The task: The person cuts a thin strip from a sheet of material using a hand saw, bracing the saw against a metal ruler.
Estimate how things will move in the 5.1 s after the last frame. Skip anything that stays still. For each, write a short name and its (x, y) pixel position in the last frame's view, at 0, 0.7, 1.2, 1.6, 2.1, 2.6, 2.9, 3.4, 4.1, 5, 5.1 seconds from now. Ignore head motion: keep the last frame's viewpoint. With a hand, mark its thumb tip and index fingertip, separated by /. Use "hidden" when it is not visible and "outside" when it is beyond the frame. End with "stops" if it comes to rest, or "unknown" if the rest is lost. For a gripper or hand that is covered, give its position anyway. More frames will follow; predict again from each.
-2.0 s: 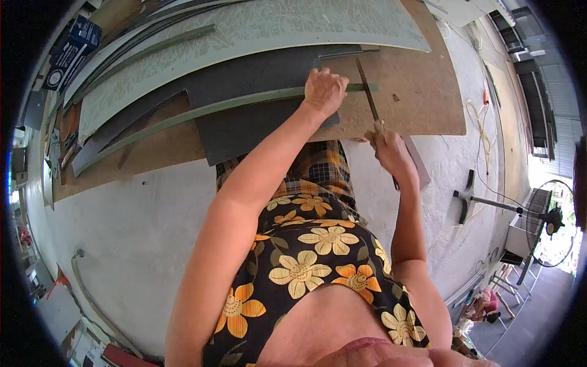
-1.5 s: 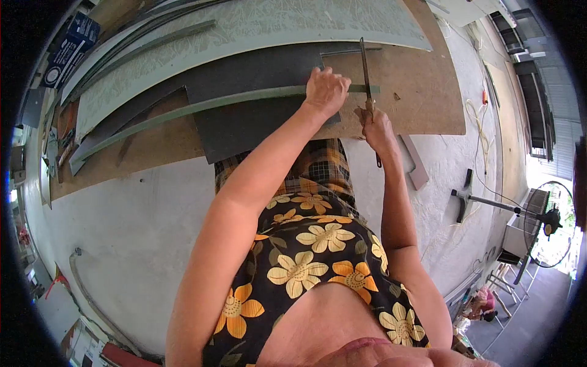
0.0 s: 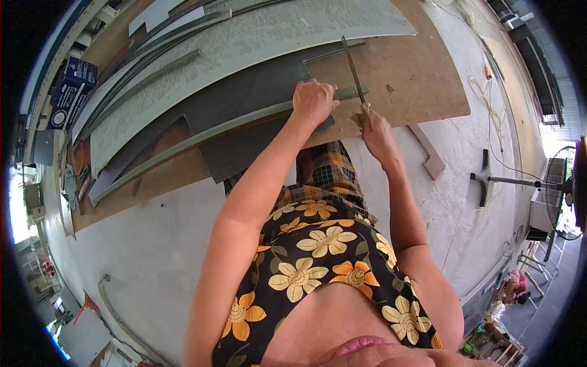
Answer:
hand saw blade with wrapped handle: (359, 87) (352, 81) (361, 133) (361, 130) (372, 126) (370, 129) (369, 97) (356, 86) (350, 75) (360, 112) (361, 114)
left hand: (335, 104)/(329, 92) (341, 102)/(334, 90) (343, 102)/(335, 89) (342, 97)/(334, 82) (341, 96)/(332, 80) (341, 99)/(334, 84) stops
right hand: (364, 114)/(365, 121) (357, 111)/(358, 112) (364, 168)/(362, 164) (361, 165)/(362, 164) (381, 158)/(385, 159) (380, 169)/(380, 165) (378, 131)/(380, 131) (364, 116)/(367, 119) (357, 107)/(359, 105) (364, 150)/(365, 149) (366, 153)/(368, 153)

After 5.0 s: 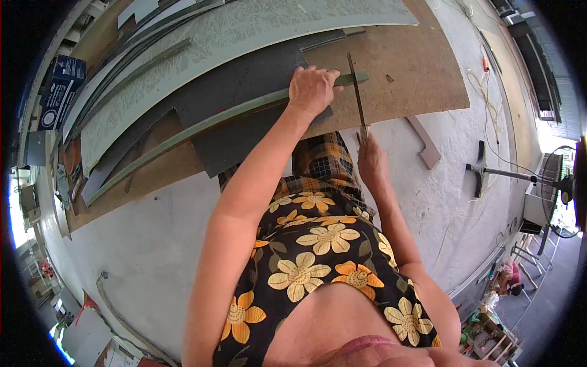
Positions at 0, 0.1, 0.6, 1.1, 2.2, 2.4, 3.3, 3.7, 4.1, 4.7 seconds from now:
hand saw blade with wrapped handle: (359, 103) (360, 105) (358, 103) (350, 68) (325, 43) (323, 40) (394, 44) outside outside (284, 9)
long wood-grain board with green edges: (225, 115) (226, 115) (225, 114) (225, 115) (172, 136) (177, 133) (210, 114) (187, 93) (164, 91) (159, 97)
left hand: (340, 88)/(332, 77) (340, 88)/(331, 77) (340, 89)/(331, 76) (339, 89)/(331, 77) (234, 119)/(226, 98) (152, 163)/(139, 145) (181, 140)/(169, 134) (144, 136)/(132, 134) (113, 136)/(107, 131) (106, 146)/(107, 131)
right hand: (363, 142)/(364, 141) (365, 145)/(366, 145) (360, 142)/(360, 134) (356, 104)/(357, 98) (331, 76)/(338, 68) (328, 74)/(331, 67) (382, 64)/(385, 65) (351, 19)/(355, 21) (276, 23)/(284, 23) (273, 34)/(280, 33)

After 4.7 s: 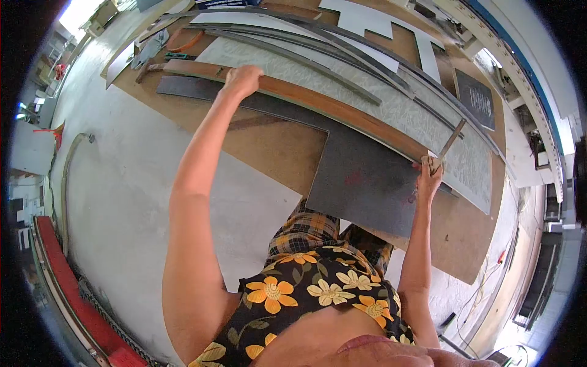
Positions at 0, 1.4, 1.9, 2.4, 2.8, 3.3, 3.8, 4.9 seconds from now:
hand saw blade with wrapped handle: (445, 150) (463, 251) (429, 238) (417, 234) (415, 234) (410, 237) (411, 233) (409, 238)
long wood-grain board with green edges: (316, 101) (336, 100) stops
thin green and grey strip: (303, 61) (377, 189) (372, 186) stops
left hand: (252, 81)/(262, 72) (387, 203)/(399, 190) (388, 203)/(402, 195) (415, 220)/(423, 214) stops
right hand: (427, 158)/(428, 160) (437, 261)/(442, 256) (411, 263)/(411, 258) (401, 258)/(405, 255) (400, 258)/(403, 254) (394, 265)/(395, 262) (397, 256)/(401, 250) (394, 261)/(397, 256)

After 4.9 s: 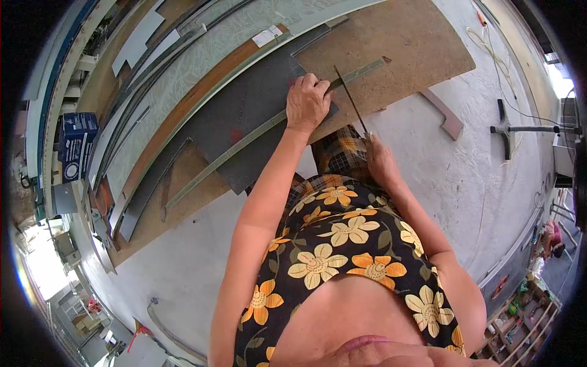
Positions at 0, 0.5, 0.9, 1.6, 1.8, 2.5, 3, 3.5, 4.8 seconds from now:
hand saw blade with wrapped handle: (355, 108) (355, 109) (346, 93) (355, 108) (339, 78) (349, 97) (342, 81) (360, 99) (351, 102)
right hand: (366, 143)/(366, 135) (368, 141)/(366, 135) (359, 122)/(357, 114) (369, 147)/(368, 136) (351, 103)/(350, 95) (362, 134)/(363, 124) (358, 117)/(355, 106) (372, 135)/(371, 132) (362, 131)/(361, 121)

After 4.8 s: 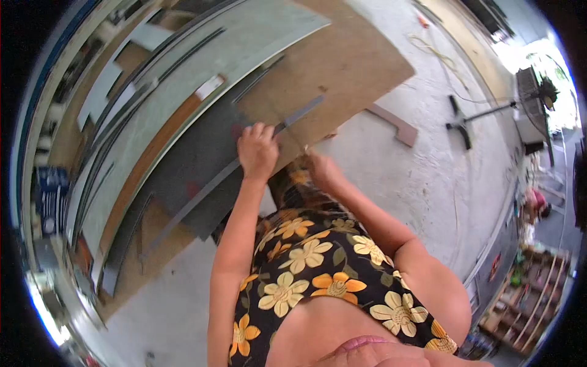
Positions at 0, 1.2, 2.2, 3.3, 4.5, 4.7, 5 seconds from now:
hand saw blade with wrapped handle: (293, 137) (296, 128) (297, 139) (304, 144) (287, 121) (279, 113) (295, 132)
right hand: (308, 163)/(306, 153) (313, 159)/(314, 156) (310, 169)/(310, 159) (317, 173)/(316, 167) (302, 151)/(301, 145) (291, 142)/(291, 135) (307, 161)/(306, 156)

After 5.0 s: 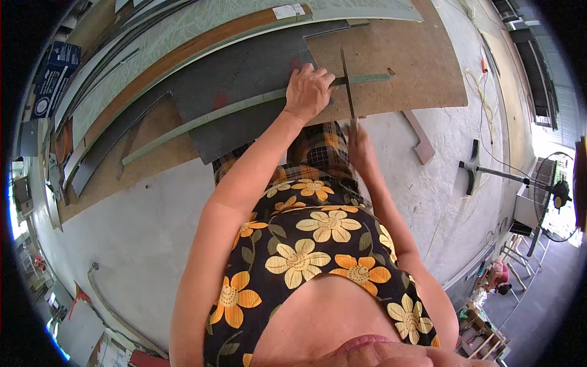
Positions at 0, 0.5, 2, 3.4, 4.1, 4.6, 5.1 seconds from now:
hand saw blade with wrapped handle: (349, 96) (352, 112) (350, 106) (347, 71) (363, 98) (348, 100) (346, 96)
right hand: (349, 129)/(348, 124) (352, 148)/(351, 141) (347, 134)/(346, 131) (344, 99)/(344, 98) (361, 139)/(358, 138) (354, 135)/(352, 136) (352, 132)/(350, 130)

